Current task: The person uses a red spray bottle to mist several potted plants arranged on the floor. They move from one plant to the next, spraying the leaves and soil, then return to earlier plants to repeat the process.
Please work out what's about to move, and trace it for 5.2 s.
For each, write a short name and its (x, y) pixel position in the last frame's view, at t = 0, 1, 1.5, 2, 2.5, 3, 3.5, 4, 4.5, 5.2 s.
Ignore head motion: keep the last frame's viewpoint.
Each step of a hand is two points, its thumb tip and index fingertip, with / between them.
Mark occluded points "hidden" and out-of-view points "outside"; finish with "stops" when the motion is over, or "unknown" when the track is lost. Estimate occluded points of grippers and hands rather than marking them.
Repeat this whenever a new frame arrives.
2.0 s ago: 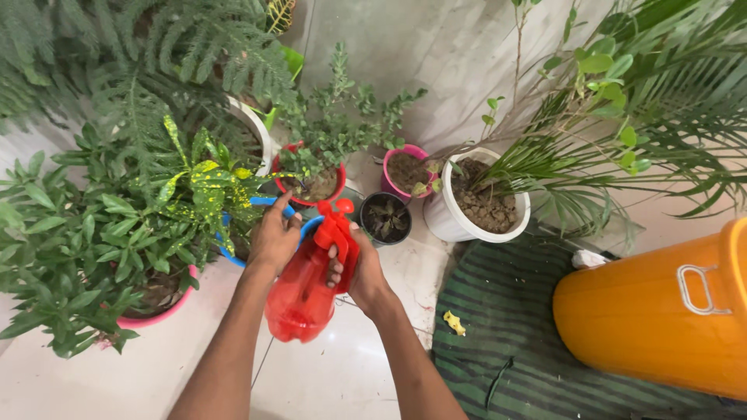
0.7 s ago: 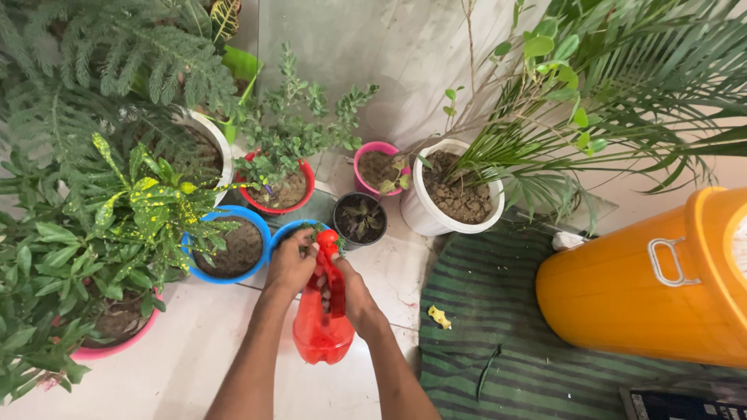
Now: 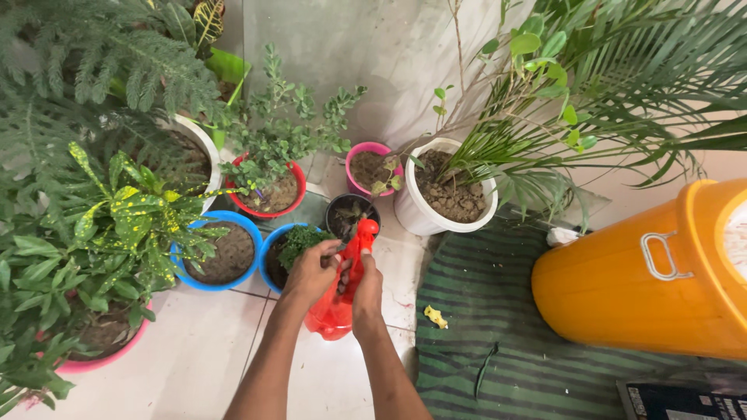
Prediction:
red pump spray bottle: (342, 288) (372, 268) (391, 265) (392, 262) (369, 278) (337, 296) (303, 295) (279, 291) (260, 305) (241, 322)
left hand: (336, 257)/(336, 241) (345, 258)/(345, 237) (356, 264)/(352, 232) (352, 264)/(348, 234) (337, 263)/(330, 235) (316, 270)/(304, 241) (297, 267)/(283, 238) (271, 261)/(260, 246) (222, 249)/(177, 236) (176, 268)/(159, 240)
right hand: (368, 250)/(345, 266) (403, 245)/(377, 256) (424, 242)/(396, 252) (431, 242)/(405, 251) (400, 245)/(374, 262) (361, 250)/(344, 278) (335, 242)/(316, 279) (313, 238)/(293, 272) (282, 250)/(272, 288) (256, 258)/(253, 299)

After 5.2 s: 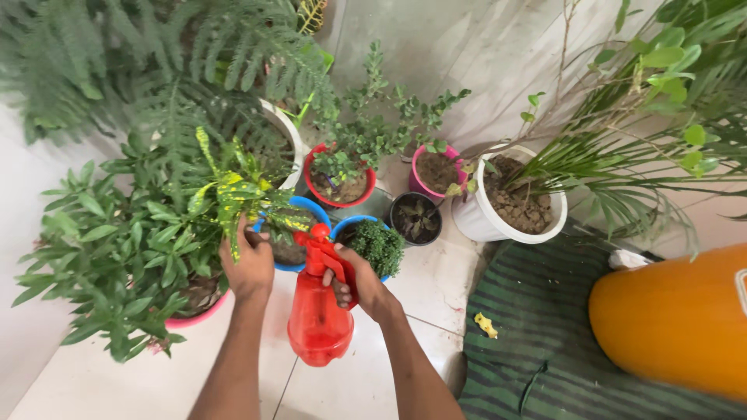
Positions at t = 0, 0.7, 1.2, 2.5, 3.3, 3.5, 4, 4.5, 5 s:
red pump spray bottle: (320, 303) (288, 326) (321, 293) (341, 245) (335, 272) (334, 275) (338, 278) (330, 276) (329, 273)
left hand: (260, 242)/(248, 214) (204, 248)/(214, 231) (258, 244)/(255, 234) (317, 229)/(329, 186) (339, 205)/(344, 187) (333, 182)/(329, 152) (343, 187)/(354, 150) (314, 252)/(308, 213) (310, 246)/(295, 173)
right hand: (339, 243)/(331, 283) (283, 260)/(288, 301) (331, 240)/(322, 275) (373, 215)/(348, 241) (356, 234)/(338, 260) (350, 241)/(334, 267) (339, 248)/(343, 267) (320, 262)/(321, 256) (322, 264)/(322, 258)

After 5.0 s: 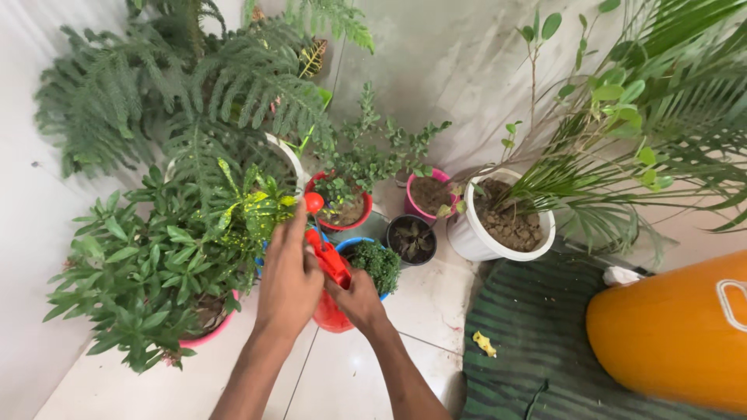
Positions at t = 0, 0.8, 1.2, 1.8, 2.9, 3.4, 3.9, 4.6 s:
red pump spray bottle: (331, 287) (346, 278) (335, 282) (333, 271) (341, 280) (343, 275) (351, 279) (350, 277)
left hand: (315, 261)/(302, 197) (332, 250)/(334, 212) (325, 221)/(328, 189) (326, 212)/(322, 192) (313, 201)/(308, 182) (333, 226)/(335, 206) (315, 201)/(295, 149) (338, 238)/(348, 194)
right hand: (325, 280)/(325, 275) (340, 270)/(341, 260) (332, 283)/(326, 274) (330, 273)/(328, 254) (327, 271)/(332, 262) (338, 267)/(341, 256) (334, 269)/(340, 254) (345, 267)/(344, 263)

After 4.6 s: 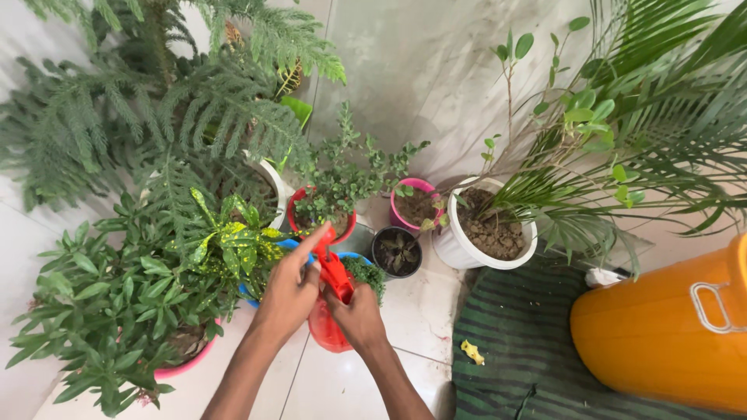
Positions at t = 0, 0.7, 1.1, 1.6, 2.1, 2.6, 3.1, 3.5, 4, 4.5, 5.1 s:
left hand: (316, 266)/(325, 220) (306, 275)/(327, 227) (315, 246)/(314, 213) (312, 262)/(328, 229) (313, 261)/(327, 228) (302, 261)/(321, 216) (314, 252)/(313, 212) (302, 272)/(315, 208) (311, 269)/(320, 224) (297, 271)/(313, 217) (298, 246)/(297, 196)

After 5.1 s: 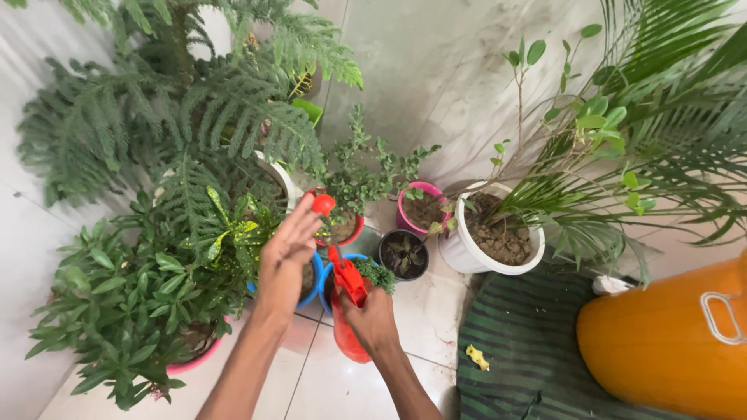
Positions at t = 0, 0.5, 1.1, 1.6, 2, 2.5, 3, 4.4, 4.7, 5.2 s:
left hand: (309, 248)/(308, 199) (316, 290)/(336, 250) (298, 250)/(306, 189) (301, 277)/(315, 247) (295, 242)/(278, 210) (310, 279)/(328, 232) (315, 267)/(330, 228) (291, 239)/(292, 204) (292, 255)/(307, 207) (321, 281)/(336, 238)
right hand: (342, 290)/(346, 292) (342, 293)/(352, 297) (341, 294)/(342, 291) (334, 287)/(339, 275) (334, 295)/(342, 286) (341, 292)/(341, 285) (340, 290)/(343, 299) (336, 298)/(336, 289) (337, 298)/(343, 292) (343, 291)/(348, 289)

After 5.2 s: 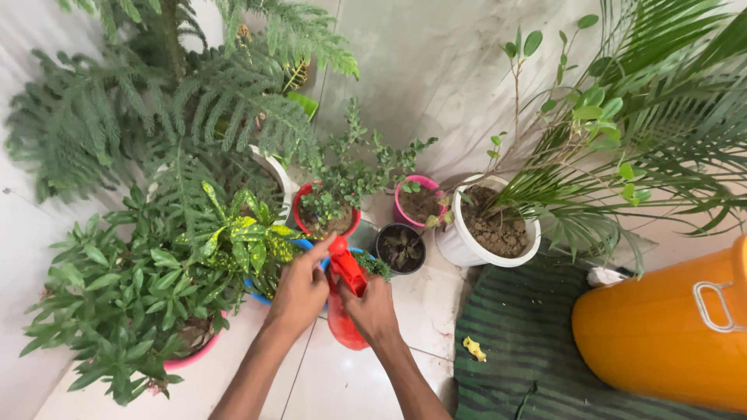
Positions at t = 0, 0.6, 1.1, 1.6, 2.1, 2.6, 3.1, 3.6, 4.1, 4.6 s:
red pump spray bottle: (347, 300) (350, 304) (343, 299) (346, 308) (346, 306) (347, 303) (347, 310) (324, 351) (282, 364) (322, 337)
left hand: (317, 274)/(333, 230) (305, 260)/(318, 205) (312, 272)/(334, 230) (289, 242)/(303, 187) (322, 283)/(336, 236) (308, 234)/(307, 177) (312, 290)/(336, 244) (232, 333)/(226, 306) (212, 352)/(205, 332) (267, 309)/(263, 290)
right hand: (340, 283)/(345, 282) (343, 287)/(345, 282) (341, 278)/(343, 287) (337, 292)/(337, 280) (340, 281)/(340, 285) (338, 286)/(339, 283) (338, 284)/(344, 296) (314, 298)/(331, 333) (273, 311)/(292, 344) (322, 282)/(327, 321)

